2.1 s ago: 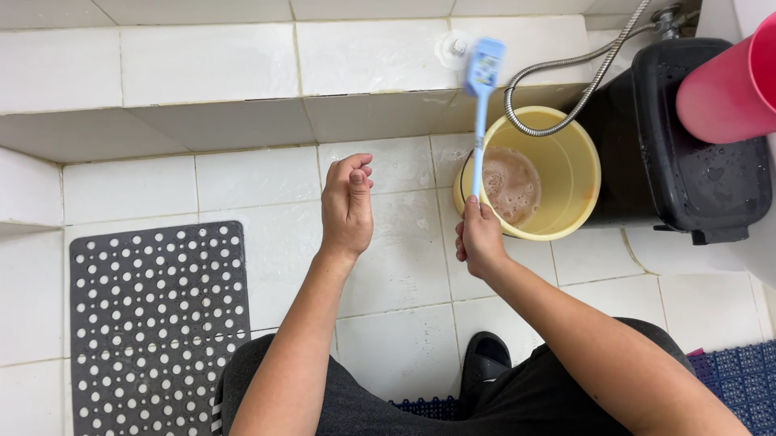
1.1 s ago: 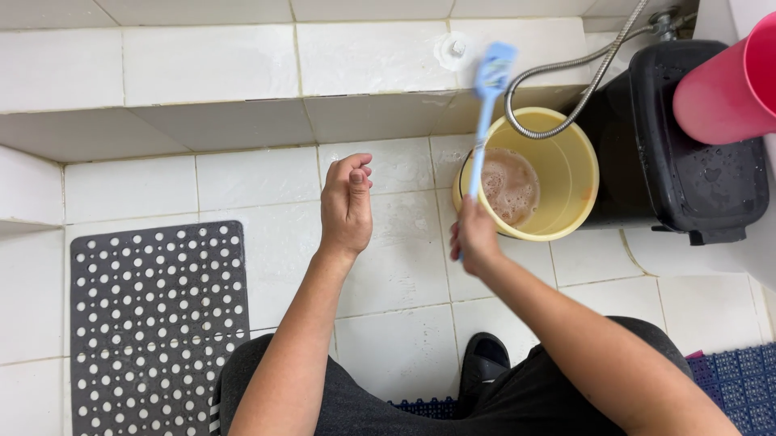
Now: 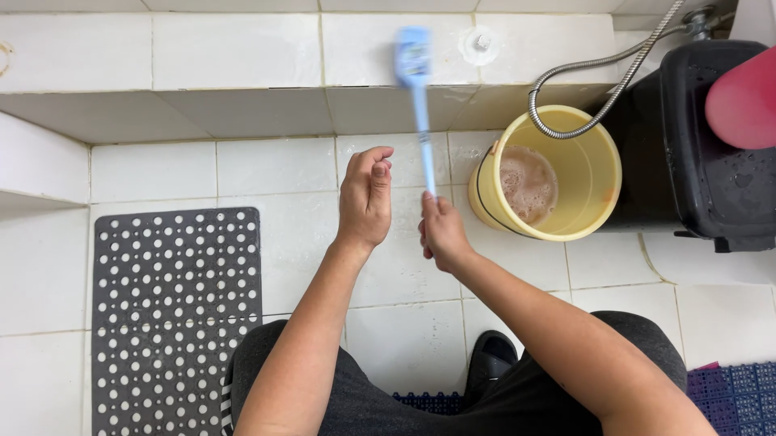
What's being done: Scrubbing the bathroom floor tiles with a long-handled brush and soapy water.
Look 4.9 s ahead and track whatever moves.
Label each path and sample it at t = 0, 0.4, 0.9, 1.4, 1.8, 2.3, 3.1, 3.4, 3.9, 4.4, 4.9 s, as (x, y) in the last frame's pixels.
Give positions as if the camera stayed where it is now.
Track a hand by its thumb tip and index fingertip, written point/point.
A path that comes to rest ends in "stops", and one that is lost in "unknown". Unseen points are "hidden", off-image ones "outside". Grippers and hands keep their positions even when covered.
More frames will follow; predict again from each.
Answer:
light blue long-handled scrub brush: (423, 131) (394, 140) (458, 136) (448, 141) (485, 141) (451, 130) (547, 82) (542, 81) (607, 78) (544, 68) (551, 54)
right hand: (417, 198)/(416, 218) (412, 201)/(413, 222) (438, 203)/(435, 223) (447, 205)/(442, 226) (458, 198)/(453, 219) (462, 188)/(458, 210) (534, 131)/(525, 138) (533, 122)/(526, 125) (578, 113)/(568, 120) (520, 82)/(511, 87) (520, 76)/(507, 83)

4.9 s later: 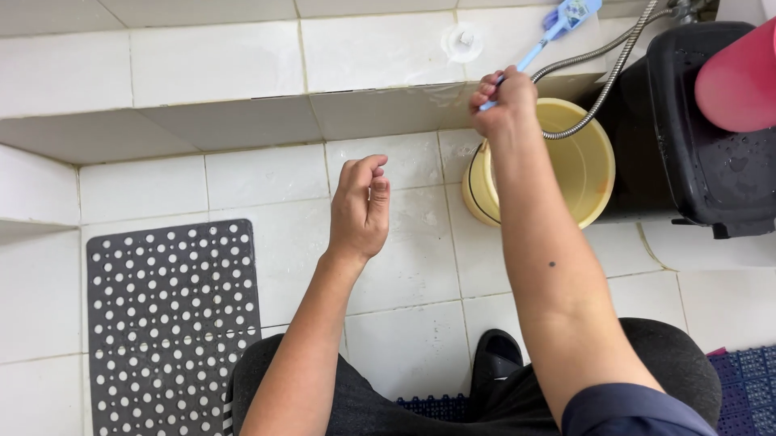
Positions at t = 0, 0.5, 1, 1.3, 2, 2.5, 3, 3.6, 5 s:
light blue long-handled scrub brush: (537, 48) (526, 73) (545, 41) (558, 50) (459, 82) (404, 120) (462, 109) (383, 130) (388, 102)
left hand: (382, 176)/(384, 159) (390, 178)/(390, 161) (382, 172)/(385, 153) (380, 172)/(382, 154) (383, 169)/(388, 155) (392, 171)/(396, 157) stops
right hand: (507, 72)/(495, 80) (492, 94)/(486, 106) (521, 65)/(518, 72) (525, 73)/(521, 74) (442, 129)/(436, 145) (421, 177)/(413, 198) (443, 172)/(428, 190) (403, 186)/(387, 206) (433, 157)/(441, 161)

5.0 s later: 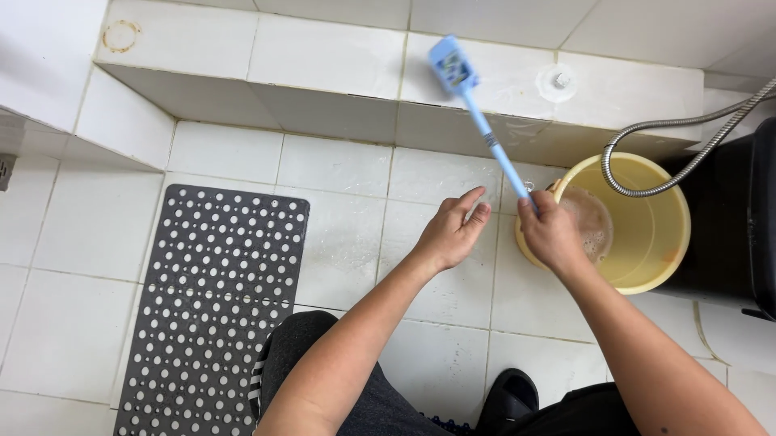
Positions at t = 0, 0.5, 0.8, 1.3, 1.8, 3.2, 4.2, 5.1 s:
light blue long-handled scrub brush: (489, 137) (448, 209) (412, 252) (426, 234) (408, 230) (477, 264) (462, 267) (457, 233)
left hand: (488, 206)/(481, 189) (499, 269)/(476, 246) (480, 294)/(461, 264) (386, 209)/(362, 210) (364, 204)/(340, 198) (420, 230)/(395, 222) (434, 251)/(415, 233) (424, 237)/(402, 220)
right hand: (518, 201)/(523, 207) (473, 260)/(473, 248) (465, 283)/(464, 277) (452, 257)/(466, 267) (438, 256)/(454, 269) (514, 294)/(529, 304) (496, 294)/(510, 300) (488, 268)/(498, 285)

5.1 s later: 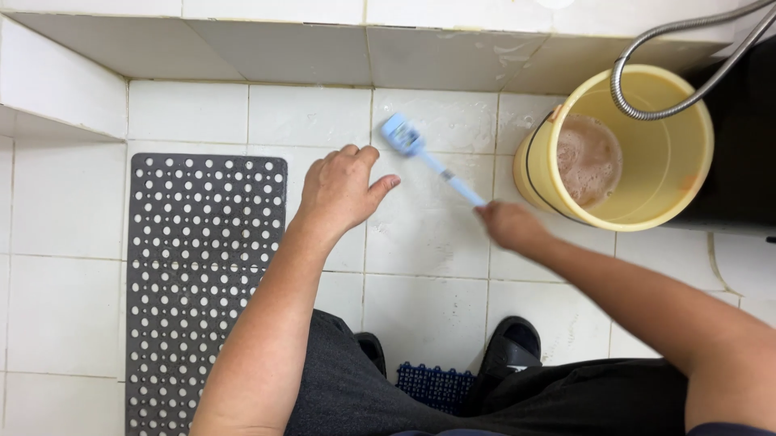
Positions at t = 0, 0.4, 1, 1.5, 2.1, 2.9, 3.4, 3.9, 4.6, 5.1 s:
light blue long-handled scrub brush: (446, 173) (443, 193) (490, 197) (497, 210) (426, 242) (412, 170) (394, 178) (450, 180) (436, 184) (440, 181)
left hand: (398, 181)/(372, 164) (402, 185)/(374, 172) (405, 187)/(379, 172) (406, 188)/(378, 173) (403, 185)/(376, 170) (414, 193)/(388, 174) (408, 195)/(383, 175) stops
right hand: (483, 209)/(497, 225) (488, 217)/(501, 233) (500, 245)/(509, 265) (490, 253)/(485, 274) (455, 280)/(458, 303) (435, 205)/(437, 230) (425, 225)/(427, 230) (460, 234)/(460, 244) (460, 231)/(458, 243) (460, 225)/(463, 241)

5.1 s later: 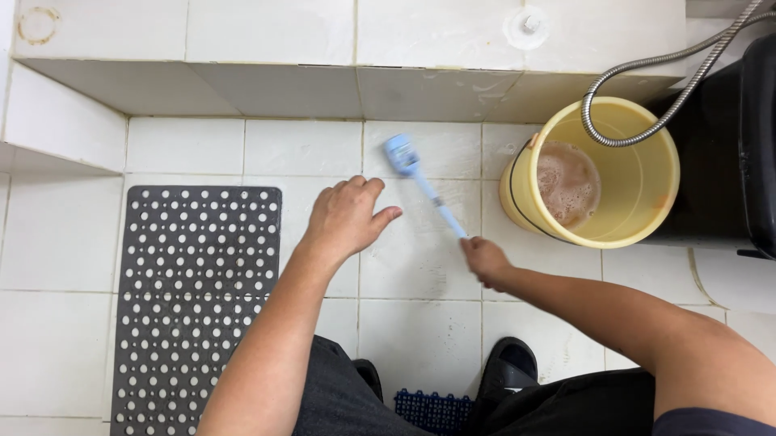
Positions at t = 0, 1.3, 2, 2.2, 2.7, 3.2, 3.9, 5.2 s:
light blue long-handled scrub brush: (436, 200) (443, 215) (451, 225) (436, 250) (428, 277) (458, 250) (488, 256) (484, 267)
left hand: (402, 211)/(379, 191) (400, 204)/(378, 190) (375, 185)/(352, 169) (382, 187)/(357, 174) (388, 191)/(364, 178) (392, 192)/(367, 179) (403, 195)/(379, 180) (407, 201)/(383, 188)
right hand: (456, 241)/(460, 257) (475, 247)/(491, 256) (487, 251)/(505, 259) (480, 267)/(498, 275) (478, 279)/(498, 288) (501, 273)/(520, 278) (535, 278)/(556, 288) (535, 283)/(555, 292)

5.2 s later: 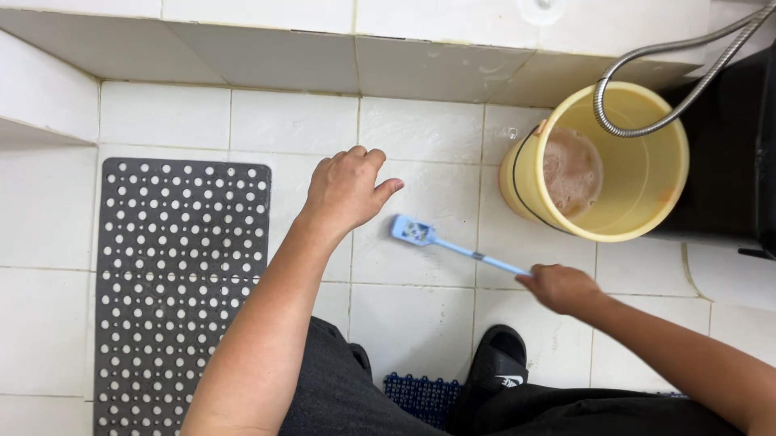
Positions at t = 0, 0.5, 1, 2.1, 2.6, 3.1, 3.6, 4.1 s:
light blue long-handled scrub brush: (475, 256) (517, 245) (524, 210) (465, 251) (456, 265) (467, 253) (494, 214) (481, 185)
right hand: (527, 273)/(546, 282) (555, 270)/(575, 281) (550, 244)/(574, 257) (516, 268)/(538, 275) (509, 277)/(533, 281) (516, 265)/(541, 271) (526, 246)/(553, 255) (502, 229)/(509, 238)

